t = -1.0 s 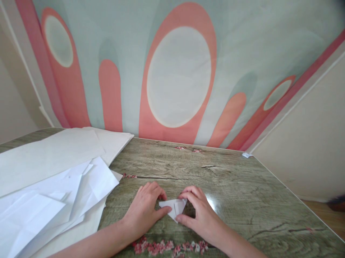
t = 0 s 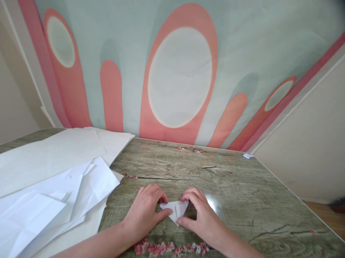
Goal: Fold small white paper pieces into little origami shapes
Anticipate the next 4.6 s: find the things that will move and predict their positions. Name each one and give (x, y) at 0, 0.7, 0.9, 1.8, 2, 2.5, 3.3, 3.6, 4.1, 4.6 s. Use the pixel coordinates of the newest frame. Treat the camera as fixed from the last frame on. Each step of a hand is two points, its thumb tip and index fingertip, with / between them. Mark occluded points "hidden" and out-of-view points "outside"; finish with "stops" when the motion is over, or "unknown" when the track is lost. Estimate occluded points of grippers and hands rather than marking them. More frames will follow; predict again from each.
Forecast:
small folded white paper triangle: (176, 210) (176, 210) (176, 210) (177, 215) (176, 217) (176, 218) (179, 217) (179, 218) (179, 216) (178, 215)
left hand: (168, 210)/(166, 205) (168, 211)/(166, 205) (168, 211)/(166, 206) (170, 212)/(172, 210) (172, 211)/(175, 211) (172, 208)/(173, 209) (172, 220)/(173, 218) (170, 229)/(173, 217) (169, 233)/(165, 224) (164, 233)/(159, 228)
right hand: (181, 222)/(182, 205) (181, 224)/(182, 206) (180, 223)/(179, 204) (180, 212)/(181, 209) (180, 214)/(181, 211) (178, 211)/(179, 210) (183, 214)/(180, 215) (186, 216)/(179, 220) (192, 218)/(187, 215) (196, 218)/(188, 213)

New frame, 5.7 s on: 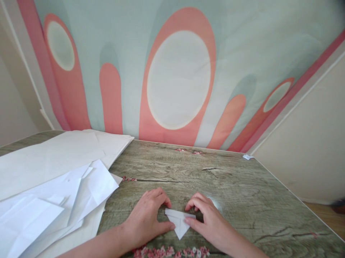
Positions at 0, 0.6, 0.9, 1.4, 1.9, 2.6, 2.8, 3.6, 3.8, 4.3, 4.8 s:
small folded white paper triangle: (180, 221) (180, 222) (180, 224) (181, 227) (183, 231) (181, 232) (181, 238) (171, 236) (175, 220) (175, 220) (174, 232)
left hand: (170, 227)/(170, 211) (171, 231)/(170, 212) (171, 231)/(170, 217) (172, 231)/(171, 220) (172, 235)/(175, 223) (173, 224)/(175, 225) (173, 225)/(176, 224) (170, 230)/(177, 234) (166, 232)/(180, 225) (179, 216)/(175, 229) (180, 233)/(171, 238)
right hand: (189, 221)/(187, 214) (187, 223)/(187, 220) (188, 229)/(185, 221) (188, 226)/(188, 225) (189, 228)/(188, 226) (187, 226)/(183, 224) (186, 228)/(182, 227) (181, 231)/(183, 233) (184, 220)/(186, 226) (183, 231)/(182, 223) (185, 224)/(176, 218)

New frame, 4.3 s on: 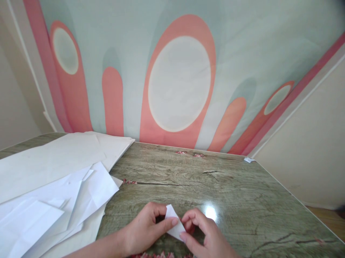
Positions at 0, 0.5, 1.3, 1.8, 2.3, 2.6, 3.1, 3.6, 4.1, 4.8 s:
small folded white paper triangle: (175, 224) (175, 237) (178, 209) (177, 206) stops
left hand: (179, 221)/(175, 234) (181, 238)/(171, 243) (170, 216)/(177, 218) (171, 215)/(174, 218) (169, 213)/(170, 215) (169, 210)/(170, 214) (167, 209)/(169, 214) (167, 210)/(168, 214) (171, 209)/(169, 212) (170, 207)/(172, 210)
right hand: (183, 236)/(183, 228) (186, 229)/(177, 223) (187, 214)/(184, 213) (184, 215)/(181, 216) (187, 214)/(186, 218) (189, 210)/(188, 216) (189, 207)/(190, 215) stops

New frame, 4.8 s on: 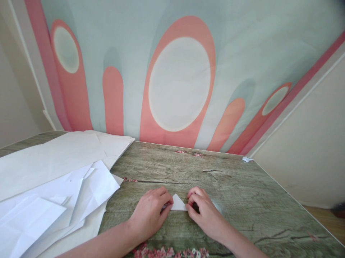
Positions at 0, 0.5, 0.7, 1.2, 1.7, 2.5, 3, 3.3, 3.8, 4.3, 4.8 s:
left hand: (170, 204)/(172, 208) (177, 223)/(182, 213) (178, 228)/(182, 211) (179, 228)/(182, 210) (179, 230)/(183, 212) (179, 229)/(183, 209) (170, 223)/(174, 207) (163, 217)/(164, 204) (167, 210)/(175, 205) (166, 216)/(171, 213) (169, 211)/(174, 207)
right hand: (190, 205)/(191, 211) (190, 206)/(191, 211) (190, 205)/(191, 211) (191, 204)/(188, 207) (184, 216)/(178, 210) (187, 217)/(178, 211) (187, 218)/(179, 210) (187, 218)/(180, 213) (191, 215)/(179, 212) (186, 212)/(178, 206) (189, 207)/(180, 202)

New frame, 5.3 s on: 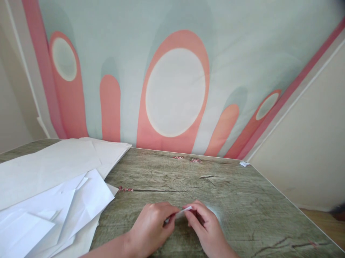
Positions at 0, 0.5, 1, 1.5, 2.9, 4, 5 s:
small folded white paper triangle: (180, 213) (182, 220) (183, 221) (182, 223) (178, 220) (180, 212) (177, 212)
left hand: (172, 218)/(182, 219) (181, 213)/(182, 220) (184, 214)/(180, 214) (185, 214)/(181, 217) (186, 234)/(182, 220) (183, 207)/(189, 213) (184, 208)/(185, 220)
right hand: (187, 213)/(184, 214) (190, 211)/(189, 225) (192, 206)/(192, 222) (192, 207)/(187, 206) (187, 218)/(185, 217) (189, 213)/(185, 212) (190, 215)/(187, 219)

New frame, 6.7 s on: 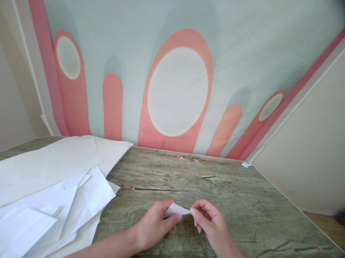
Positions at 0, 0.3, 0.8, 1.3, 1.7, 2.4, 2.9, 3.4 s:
small folded white paper triangle: (176, 210) (176, 215) (176, 214) (174, 214) (185, 195) (185, 194) (183, 194) (186, 196)
left hand: (183, 218)/(182, 221) (182, 219)/(189, 223) (180, 217)/(189, 223) (181, 219)/(184, 222) (175, 204)/(171, 187) (174, 190)/(169, 194) (172, 187)/(170, 188) (173, 192)/(177, 196)
right hand: (192, 208)/(193, 213) (192, 213)/(193, 215) (190, 218)/(188, 222) (190, 220)/(185, 225) (195, 205)/(193, 212) (194, 204)/(192, 210) (193, 206)/(192, 209) (196, 203)/(194, 206)

